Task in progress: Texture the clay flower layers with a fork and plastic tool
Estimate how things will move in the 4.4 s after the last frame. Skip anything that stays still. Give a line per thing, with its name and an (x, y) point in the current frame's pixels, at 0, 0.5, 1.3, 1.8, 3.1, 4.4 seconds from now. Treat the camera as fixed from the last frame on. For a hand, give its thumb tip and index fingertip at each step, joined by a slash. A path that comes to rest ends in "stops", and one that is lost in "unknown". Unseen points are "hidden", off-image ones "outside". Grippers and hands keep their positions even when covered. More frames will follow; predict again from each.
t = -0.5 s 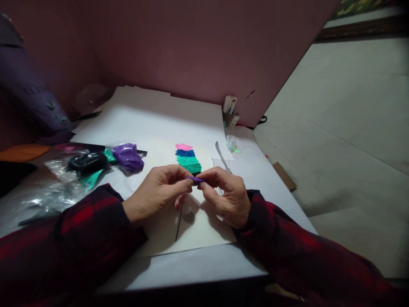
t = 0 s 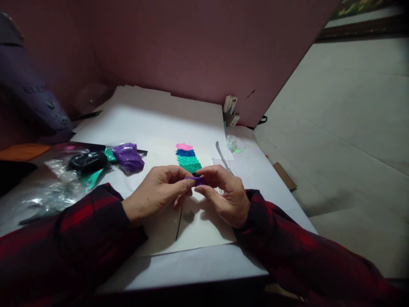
left hand: (198, 180)/(195, 188) (197, 174)/(192, 193) (199, 183)/(197, 186) (197, 182)/(196, 187) (190, 172)/(188, 172) (199, 187)/(201, 186)
right hand: (198, 188)/(197, 175) (197, 190)/(193, 180) (199, 185)/(198, 182) (198, 188)/(196, 178) (202, 181)/(199, 174) (197, 190)/(200, 187)

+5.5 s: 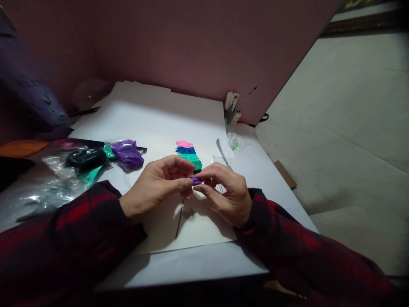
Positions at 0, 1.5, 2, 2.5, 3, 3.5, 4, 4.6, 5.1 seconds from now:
small purple clay piece: (196, 181) (197, 179) (195, 172) (198, 174) (197, 177) (197, 179) (195, 165) (196, 177) (195, 167)
left hand: (197, 180)/(194, 171) (199, 181)/(198, 176) (191, 169)/(187, 175) (196, 177)/(196, 178) (198, 182)/(193, 177) (199, 181)/(198, 186) (187, 163)/(186, 166) (197, 180)/(196, 179) (187, 164)/(185, 170)
right hand: (198, 186)/(195, 180) (196, 188)/(196, 178) (204, 177)/(204, 174) (195, 187)/(201, 173) (196, 189)/(198, 177) (197, 187)/(197, 178) (207, 169)/(211, 169) (196, 187)/(195, 176) (207, 170)/(210, 170)

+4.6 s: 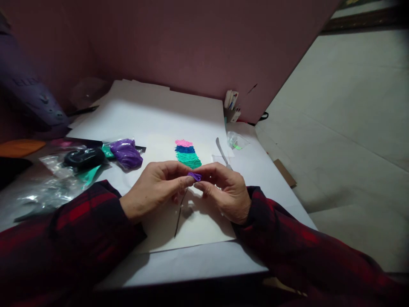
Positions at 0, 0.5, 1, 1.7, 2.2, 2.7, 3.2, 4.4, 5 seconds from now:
small purple clay piece: (196, 177) (194, 166) (194, 171) (196, 175) (198, 168) (196, 182) (195, 175) (196, 176) (195, 169)
left hand: (197, 179)/(195, 178) (187, 163)/(184, 169) (196, 174)/(196, 167) (198, 179)/(195, 187) (196, 172)/(195, 162) (200, 183)/(195, 187) (195, 177)/(193, 182) (196, 178)/(194, 180) (189, 166)/(185, 171)
right hand: (196, 186)/(194, 175) (207, 169)/(210, 169) (196, 184)/(198, 169) (198, 180)/(199, 178) (202, 171)/(203, 167) (194, 191)/(196, 184) (201, 176)/(202, 177) (198, 183)/(197, 171) (207, 172)/(205, 169)

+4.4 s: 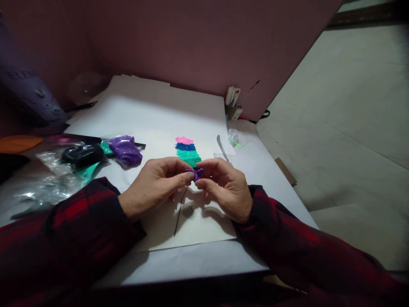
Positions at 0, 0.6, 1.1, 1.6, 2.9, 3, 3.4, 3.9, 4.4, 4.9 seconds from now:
left hand: (197, 175)/(194, 177) (189, 164)/(185, 168) (197, 172)/(197, 166) (198, 176)/(194, 178) (199, 180)/(198, 177) (198, 178)/(197, 177) (197, 177)/(194, 181) (190, 165)/(191, 163) (196, 176)/(195, 175) (196, 180)/(196, 180)
right hand: (198, 181)/(197, 168) (207, 169)/(206, 167) (203, 169)/(202, 167) (199, 178)/(197, 172) (200, 174)/(199, 175) (202, 173)/(197, 173) (196, 182)/(196, 177) (205, 166)/(204, 166) (196, 184)/(194, 172) (197, 180)/(198, 177)

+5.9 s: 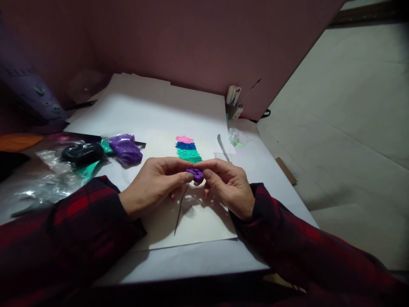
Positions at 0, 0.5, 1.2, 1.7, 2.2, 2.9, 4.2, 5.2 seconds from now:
left hand: (198, 175)/(199, 171) (197, 176)/(194, 175) (192, 167)/(189, 168) (192, 167)/(192, 164) (197, 177)/(196, 177) (194, 169)/(190, 174) (196, 171)/(194, 174) (198, 173)/(195, 180)
right hand: (204, 172)/(195, 168) (195, 182)/(196, 172) (204, 172)/(206, 170) (203, 169)/(204, 167) (201, 174)/(200, 176) (204, 173)/(208, 174) (206, 167)/(206, 166) (201, 174)/(200, 174)

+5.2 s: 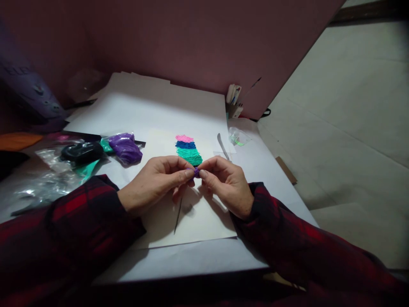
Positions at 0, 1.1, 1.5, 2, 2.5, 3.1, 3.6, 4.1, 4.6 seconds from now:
left hand: (198, 171)/(195, 178) (198, 176)/(194, 178) (199, 178)/(195, 178) (198, 178)/(195, 180) (199, 178)/(194, 180) (199, 179)/(193, 181) (198, 180)/(193, 182) (198, 180)/(193, 183) (191, 165)/(187, 166)
right hand: (200, 173)/(199, 173) (198, 177)/(198, 175) (199, 177)/(197, 176) (198, 176)/(198, 177) (200, 176)/(195, 176) (198, 177)/(196, 177) (198, 177)/(196, 177) (198, 180)/(197, 180) (210, 167)/(210, 166)

